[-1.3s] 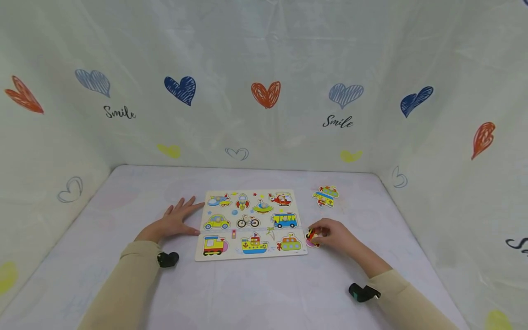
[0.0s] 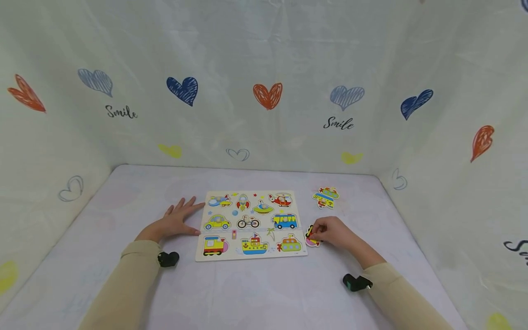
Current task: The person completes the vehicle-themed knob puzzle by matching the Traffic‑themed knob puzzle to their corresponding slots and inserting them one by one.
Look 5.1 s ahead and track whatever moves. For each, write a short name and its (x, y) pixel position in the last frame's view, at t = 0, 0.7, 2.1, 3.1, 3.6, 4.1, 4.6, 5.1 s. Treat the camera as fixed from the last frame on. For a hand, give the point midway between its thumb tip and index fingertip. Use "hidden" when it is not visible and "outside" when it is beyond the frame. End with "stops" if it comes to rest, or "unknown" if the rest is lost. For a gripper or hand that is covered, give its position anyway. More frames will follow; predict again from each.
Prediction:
red and yellow train puzzle piece: (314, 236) (297, 232) (248, 238) (216, 242) stops
right hand: (310, 239) (293, 237) (244, 243) (212, 248) (208, 248) stops

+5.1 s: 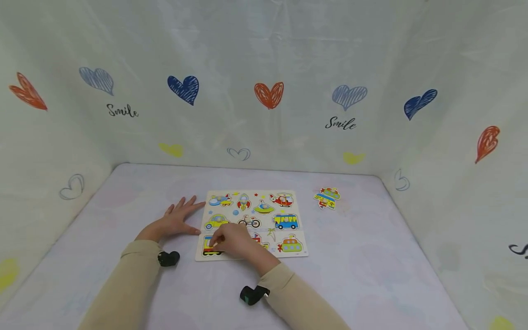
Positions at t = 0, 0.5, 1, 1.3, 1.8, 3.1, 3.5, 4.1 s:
right hand: (206, 250) (209, 245) (231, 229) (250, 222) (277, 219) (320, 206) stops

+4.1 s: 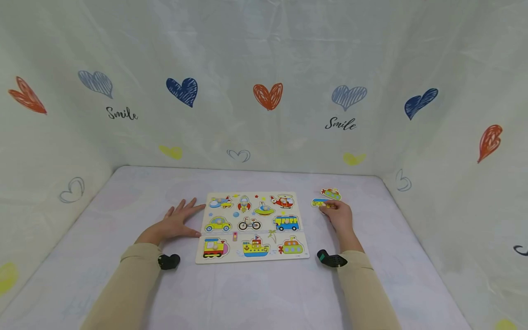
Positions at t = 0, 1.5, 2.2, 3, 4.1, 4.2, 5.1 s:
blue and yellow ship puzzle piece: (323, 204) (317, 214) (305, 221) (275, 236) (256, 245) stops
right hand: (322, 207) (317, 215) (305, 222) (271, 239) (250, 249) stops

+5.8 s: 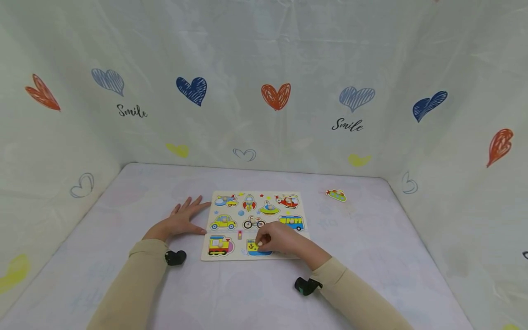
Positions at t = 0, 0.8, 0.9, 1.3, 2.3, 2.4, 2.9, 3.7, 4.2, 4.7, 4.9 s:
right hand: (254, 251) (261, 240) (266, 237) (285, 228) (327, 210) (329, 208) (337, 198) stops

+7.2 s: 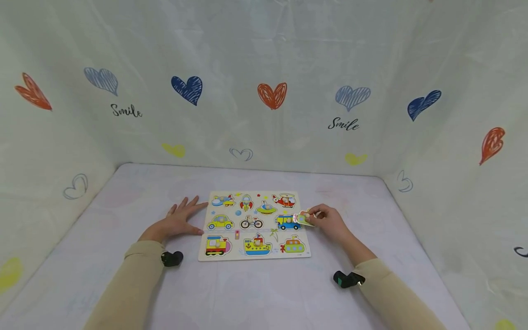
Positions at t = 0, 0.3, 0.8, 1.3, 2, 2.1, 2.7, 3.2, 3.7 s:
green and yellow submarine puzzle piece: (304, 218) (302, 225) (295, 239) (292, 245) stops
right hand: (306, 218) (303, 225) (295, 237) (292, 245) stops

